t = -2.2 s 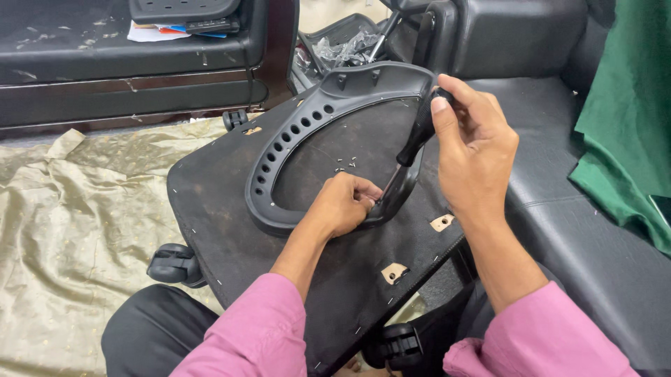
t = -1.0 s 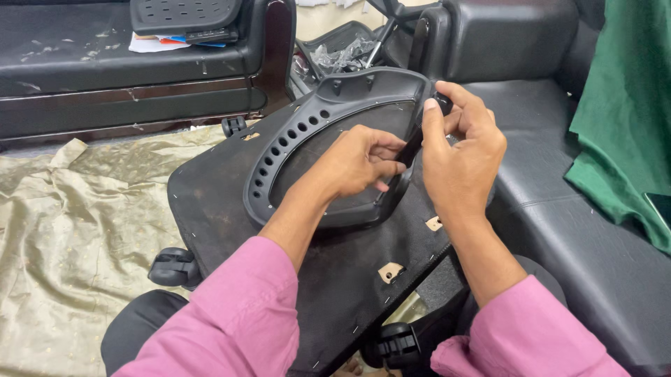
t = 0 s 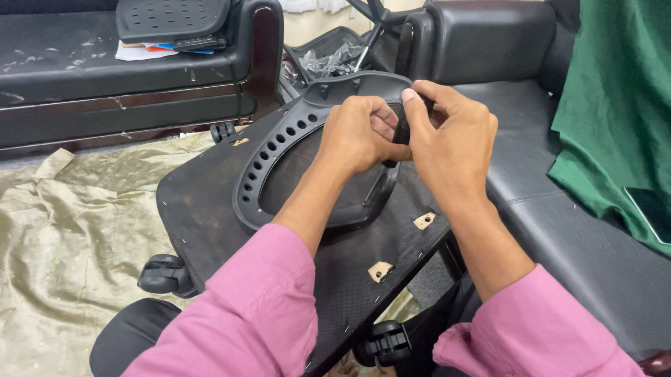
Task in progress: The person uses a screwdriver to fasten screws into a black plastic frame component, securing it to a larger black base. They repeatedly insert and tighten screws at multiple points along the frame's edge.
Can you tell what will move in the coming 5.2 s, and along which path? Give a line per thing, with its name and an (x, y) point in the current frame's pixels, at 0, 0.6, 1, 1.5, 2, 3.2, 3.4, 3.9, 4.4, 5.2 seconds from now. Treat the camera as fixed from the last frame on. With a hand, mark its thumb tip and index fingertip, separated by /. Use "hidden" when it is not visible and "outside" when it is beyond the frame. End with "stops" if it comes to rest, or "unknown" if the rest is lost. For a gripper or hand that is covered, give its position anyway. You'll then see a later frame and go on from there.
black-handled screwdriver: (401, 136) (387, 135) (396, 143) (385, 134) (395, 137) (394, 133) (370, 141) (381, 141) (391, 137) (375, 113)
left hand: (403, 157)/(388, 134) (399, 155)/(375, 136) (409, 159)/(404, 138) (402, 158)/(401, 138) (419, 157)/(423, 121) (408, 157)/(399, 144) (402, 147)/(382, 123) (400, 159)/(371, 135) (395, 157)/(378, 147) (405, 133)/(391, 115)
right hand: (413, 98)/(420, 88) (392, 82)/(396, 77) (393, 75)/(396, 102) (384, 70)/(393, 101) (388, 28)/(388, 54) (386, 13)/(399, 85) (352, 49)/(370, 112) (366, 46)/(379, 105) (373, 36)/(386, 91) (344, 98)/(368, 83)

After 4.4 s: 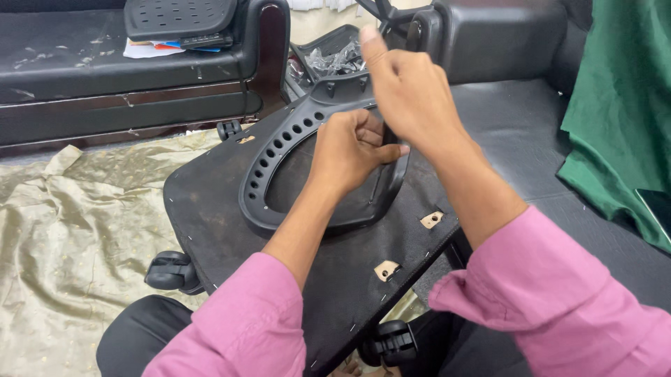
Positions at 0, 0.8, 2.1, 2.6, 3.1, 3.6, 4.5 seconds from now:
black-handled screwdriver: (390, 136) (373, 112) (399, 133) (412, 132) (412, 133) (415, 133) (400, 146)
left hand: (395, 156)/(377, 146) (404, 132)/(389, 114) (361, 204)/(364, 200) (364, 201)/(360, 202) (363, 205)/(361, 199) (362, 202)/(361, 198) (358, 205)/(365, 197)
right hand: (370, 35)/(384, 90) (342, 97)/(366, 82) (394, 98)/(410, 90) (416, 93)/(430, 89) (414, 97)/(428, 91) (418, 95)/(432, 90) (398, 111)/(414, 107)

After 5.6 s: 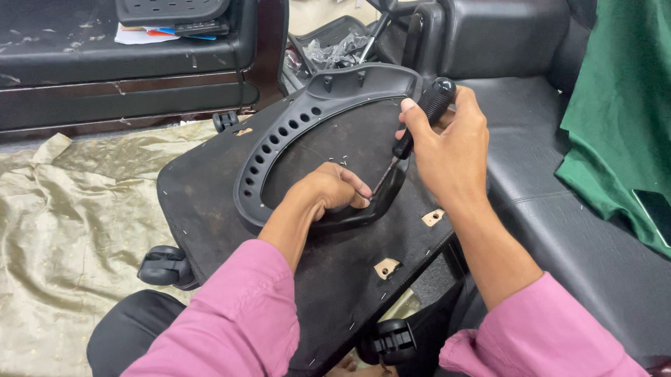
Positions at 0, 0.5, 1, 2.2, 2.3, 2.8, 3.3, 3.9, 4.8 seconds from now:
black-handled screwdriver: (409, 139) (407, 140) (399, 137) (400, 138) (397, 135) (404, 122) (424, 107) (427, 125) (386, 135)
left hand: (366, 207)/(370, 196) (366, 207)/(368, 196) (365, 206)/(367, 197) (368, 204)/(370, 194) (369, 205)/(370, 194) (372, 201)/(370, 198) (357, 164)/(351, 160) (322, 193)/(309, 193) (352, 208)/(349, 201)
right hand: (407, 104)/(425, 96) (405, 103)/(422, 99) (401, 112)/(448, 59) (397, 100)/(420, 66) (400, 117)/(422, 75) (419, 101)/(445, 57) (447, 85)/(484, 46) (451, 107)/(500, 61) (394, 115)/(418, 66)

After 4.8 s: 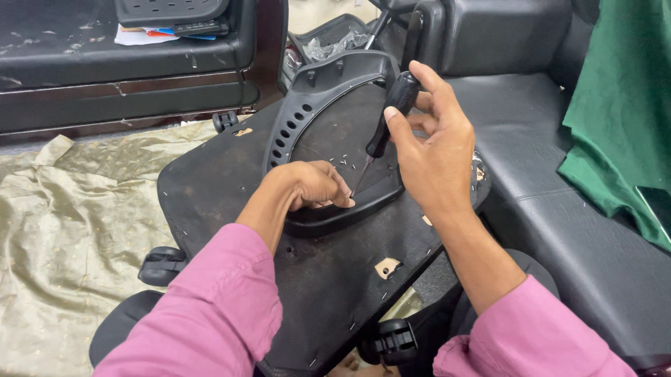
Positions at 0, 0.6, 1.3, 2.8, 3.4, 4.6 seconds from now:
black-handled screwdriver: (382, 133) (375, 137) (365, 133) (379, 130) stops
right hand: (389, 113)/(413, 64) (379, 117)/(400, 68) (349, 92)/(381, 70) (383, 83)/(389, 60) (385, 86)/(391, 66) (372, 88)/(389, 66)

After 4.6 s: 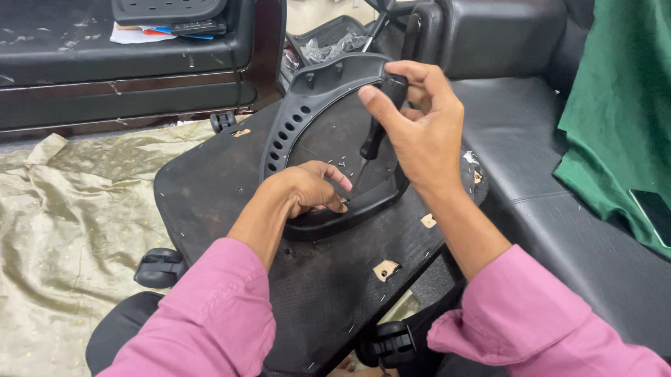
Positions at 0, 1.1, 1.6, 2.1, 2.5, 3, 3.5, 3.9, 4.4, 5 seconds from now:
black-handled screwdriver: (375, 134) (374, 135) (388, 122) (400, 123) (415, 119) (413, 123) (412, 127) (388, 130) (388, 130) (372, 137)
left hand: (341, 212)/(348, 191) (345, 208)/(348, 197) (348, 205)/(348, 202) (348, 199)/(345, 194) (351, 167)/(345, 163) (314, 254)/(291, 220) (358, 244)/(332, 203) (382, 243)/(337, 214) (367, 224)/(339, 195) (368, 232)/(340, 205)
right hand: (370, 89)/(387, 67) (370, 104)/(393, 65) (403, 90)/(431, 43) (417, 91)/(449, 50) (437, 84)/(476, 45) (435, 91)/(471, 53) (421, 89)/(458, 46) (393, 99)/(422, 56) (392, 98)/(421, 53) (357, 76)/(397, 67)

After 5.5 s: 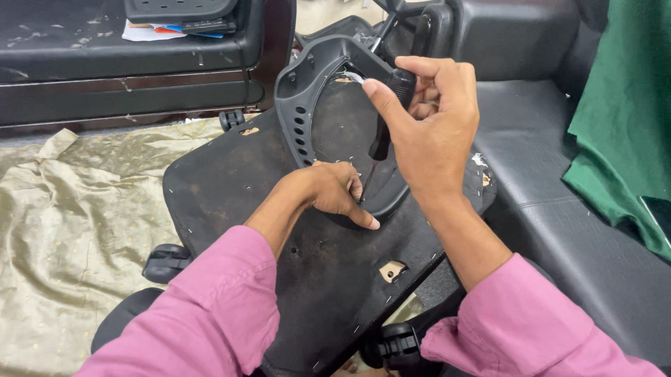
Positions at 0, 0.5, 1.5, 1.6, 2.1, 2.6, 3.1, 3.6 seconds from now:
right hand: (375, 87)/(402, 66) (391, 75)/(413, 53) (384, 74)/(413, 45) (396, 70)/(411, 49) (395, 70)/(396, 41) (382, 62)/(401, 42) (400, 72)/(403, 38) (385, 84)/(413, 51)

